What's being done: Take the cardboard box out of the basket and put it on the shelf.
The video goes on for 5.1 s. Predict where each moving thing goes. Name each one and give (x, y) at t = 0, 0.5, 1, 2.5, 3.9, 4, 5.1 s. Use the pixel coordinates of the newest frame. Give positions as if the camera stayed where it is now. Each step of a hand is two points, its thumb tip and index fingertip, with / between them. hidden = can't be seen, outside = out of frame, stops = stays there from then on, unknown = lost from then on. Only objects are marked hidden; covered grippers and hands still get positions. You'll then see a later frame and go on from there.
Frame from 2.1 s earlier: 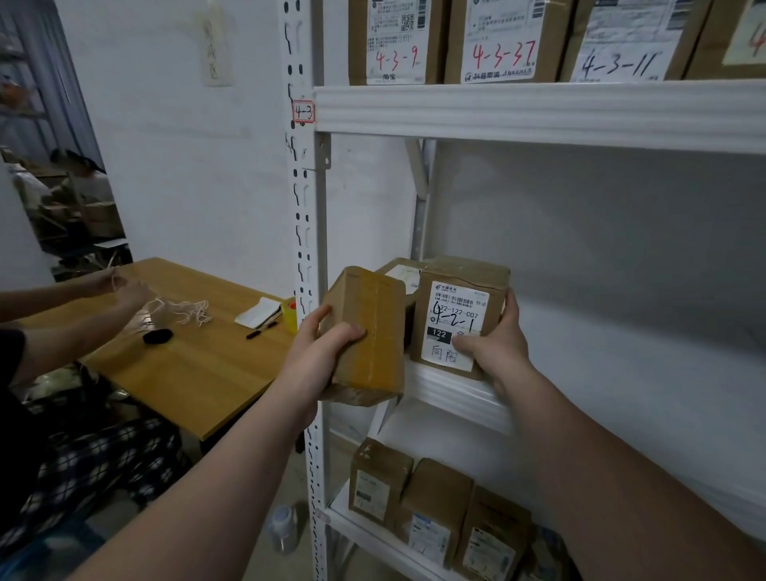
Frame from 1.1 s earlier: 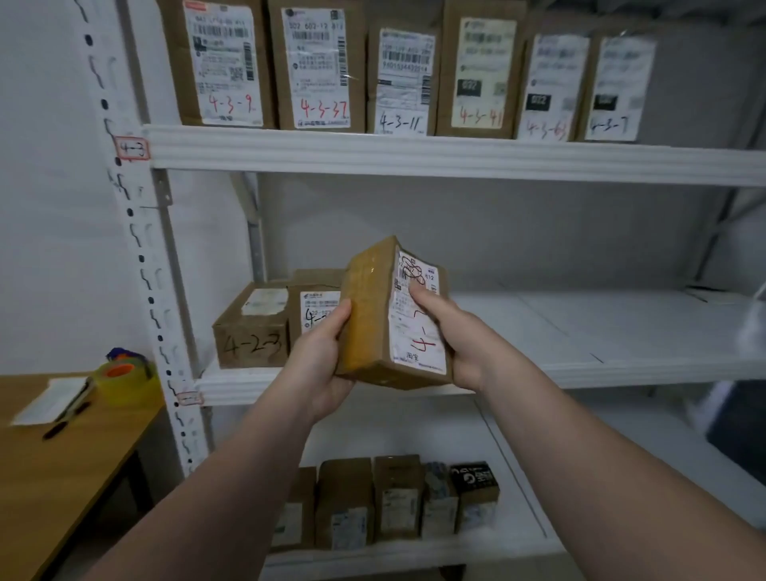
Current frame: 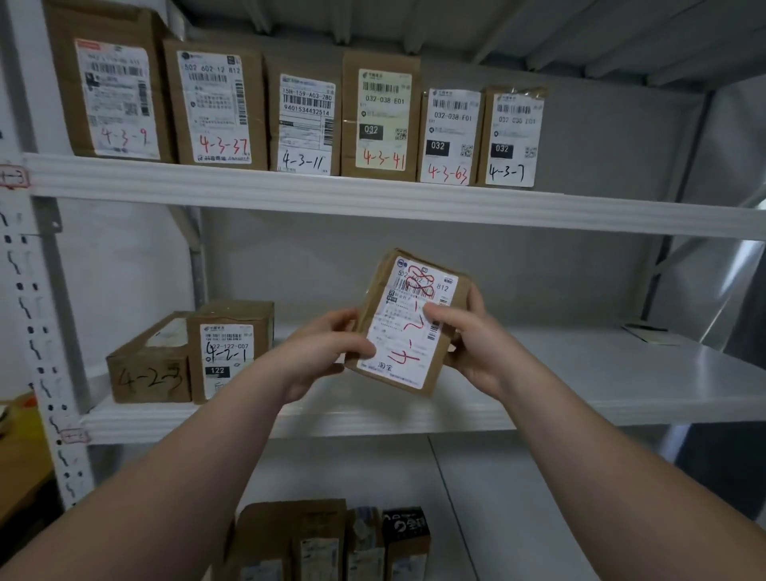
cardboard box with yellow tape: (408, 321) (338, 336) (306, 352) (316, 364) hidden hidden hidden
left hand: (378, 355)/(377, 320) (261, 329)/(272, 299) (254, 337)/(267, 300) (297, 370)/(291, 308) unknown
right hand: (419, 315)/(438, 276) (339, 340)/(368, 280) (312, 358)/(333, 306) (354, 349)/(357, 305) unknown

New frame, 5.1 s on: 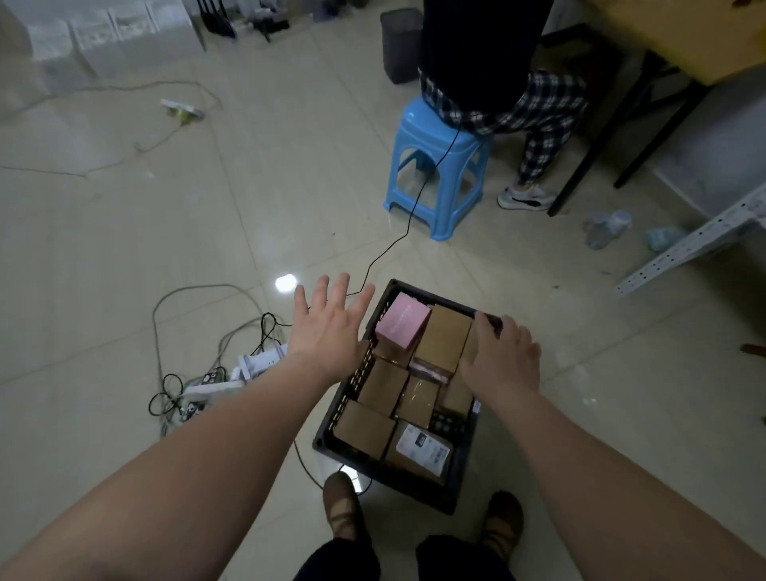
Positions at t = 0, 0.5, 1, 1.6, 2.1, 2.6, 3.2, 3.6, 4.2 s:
cardboard box labeled 4-1-23: (442, 339) (442, 339) (442, 339) (442, 339) (439, 336) (441, 333) (487, 292) (522, 245) (638, 309)
left hand: (372, 332)/(369, 275) (381, 383)/(389, 337) (403, 374)/(401, 333) (405, 338)/(399, 314) (399, 342)/(401, 319) (409, 330)/(406, 308) (478, 263)/(479, 288) (542, 268)/(505, 190) (626, 249)/(625, 239)
right hand: (465, 354)/(480, 311) (455, 404)/(472, 368) (460, 393)/(479, 364) (425, 348)/(452, 334) (409, 341)/(454, 332) (420, 331)/(462, 336) (509, 309)/(481, 303) (566, 231)/(573, 253) (711, 327)/(666, 315)

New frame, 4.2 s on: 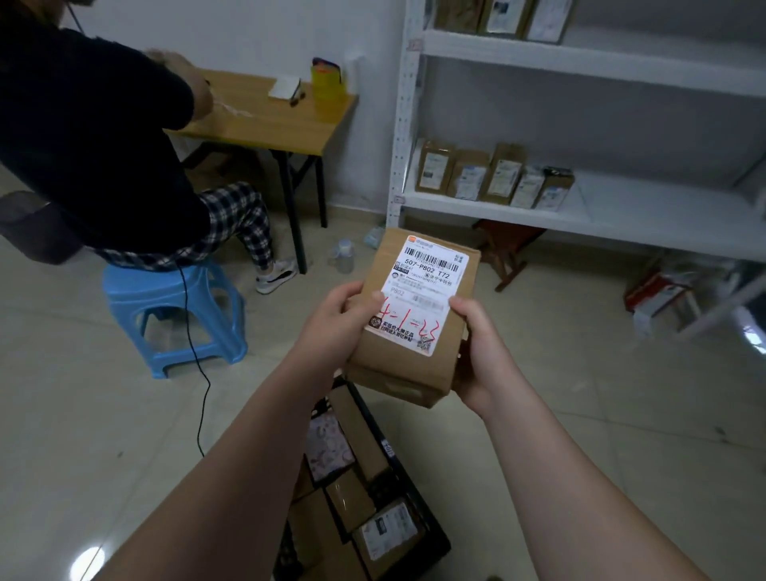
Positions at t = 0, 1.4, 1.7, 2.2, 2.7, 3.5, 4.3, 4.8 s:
cardboard box labeled 4-1-23: (413, 315) (746, 231) (701, 203) (656, 171) (634, 181) (589, 187) (585, 185) (599, 172)
left hand: (380, 295)/(373, 286) (745, 203)/(754, 214) (721, 175)/(712, 185) (637, 154)/(627, 151) (598, 159)/(587, 156) (564, 183)/(565, 168) (561, 189)/(564, 173) (581, 161)/(584, 145)
right hand: (446, 300)/(425, 306) outside outside/(744, 180) (685, 159)/(698, 148) (653, 176)/(658, 163) (609, 190)/(607, 163) (605, 186)/(594, 159) (619, 168)/(611, 143)

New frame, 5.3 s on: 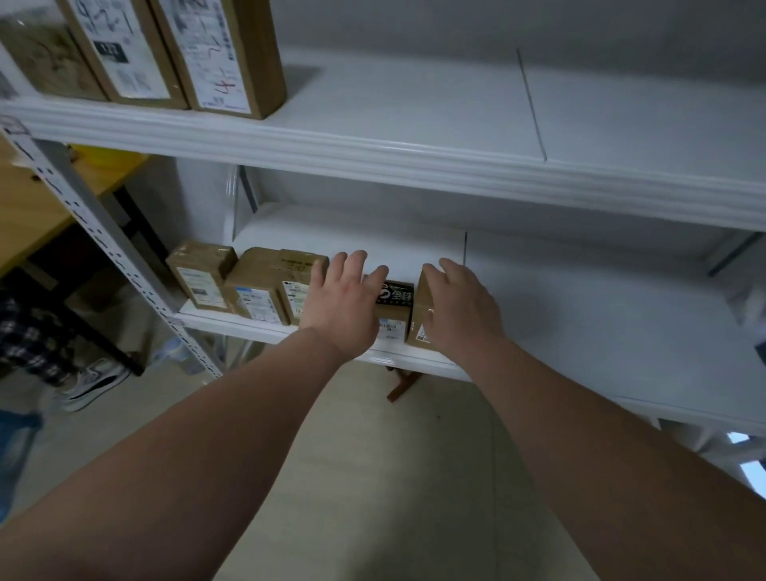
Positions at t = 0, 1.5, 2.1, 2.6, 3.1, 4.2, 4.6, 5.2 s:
left hand: (374, 307)/(383, 259) outside unknown
right hand: (431, 307)/(429, 260) outside outside unknown

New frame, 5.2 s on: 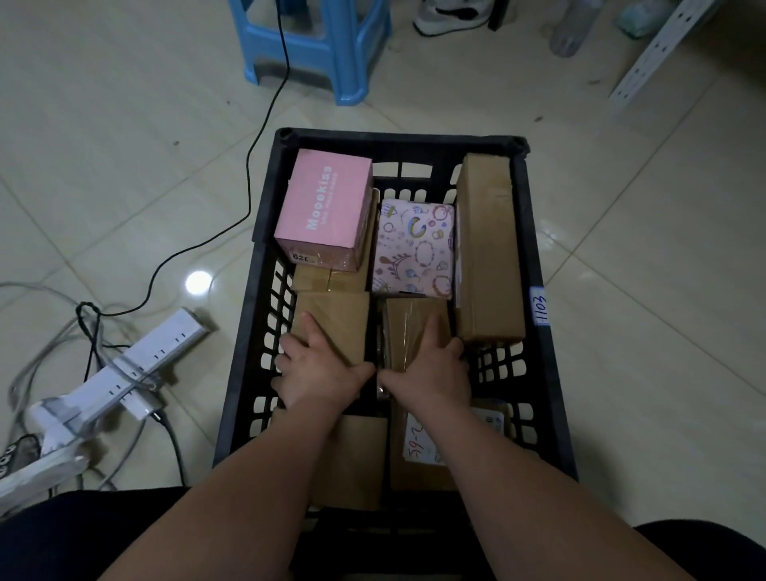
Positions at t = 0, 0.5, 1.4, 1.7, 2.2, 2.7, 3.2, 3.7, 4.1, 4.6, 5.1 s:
cardboard box with green tape: (332, 341) (298, 246) hidden hidden hidden hidden hidden hidden hidden hidden hidden
small cardboard box labeled 4-3-2: (415, 338) (482, 258) hidden hidden hidden hidden hidden hidden hidden hidden hidden
left hand: (373, 364)/(300, 313) (366, 256)/(247, 206) unknown
right hand: (379, 370)/(437, 313) (456, 283)/(544, 224) unknown

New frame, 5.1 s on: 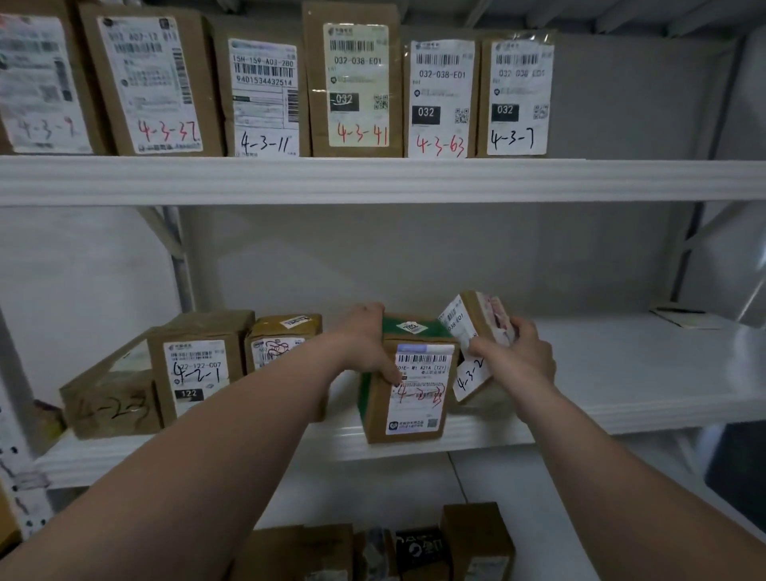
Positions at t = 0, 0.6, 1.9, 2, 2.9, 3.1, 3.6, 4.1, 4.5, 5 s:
cardboard box with green tape: (407, 379) (380, 367) (370, 318) stops
small cardboard box labeled 4-3-2: (478, 346) (443, 334) (489, 301) (507, 286) (649, 56) (616, 79) (577, 112) (574, 114) (579, 114) (620, 96)
left hand: (401, 378)/(386, 319) (377, 359)/(375, 316) (472, 271)/(463, 250) (492, 250)/(483, 229) (561, 49)/(559, 1) (554, 84)/(556, 1) (551, 105)/(550, 20) (551, 103)/(550, 19) (558, 88)/(561, 26) (595, 61)/outside
right hand: (467, 342)/(502, 318) (435, 331)/(461, 304) (494, 297)/(502, 272) (509, 276)/(522, 258) (667, 23)/(639, 46) (630, 55)/(637, 55) (580, 116)/(588, 83) (571, 126)/(577, 93) (581, 99)/(595, 81) (635, 56)/outside

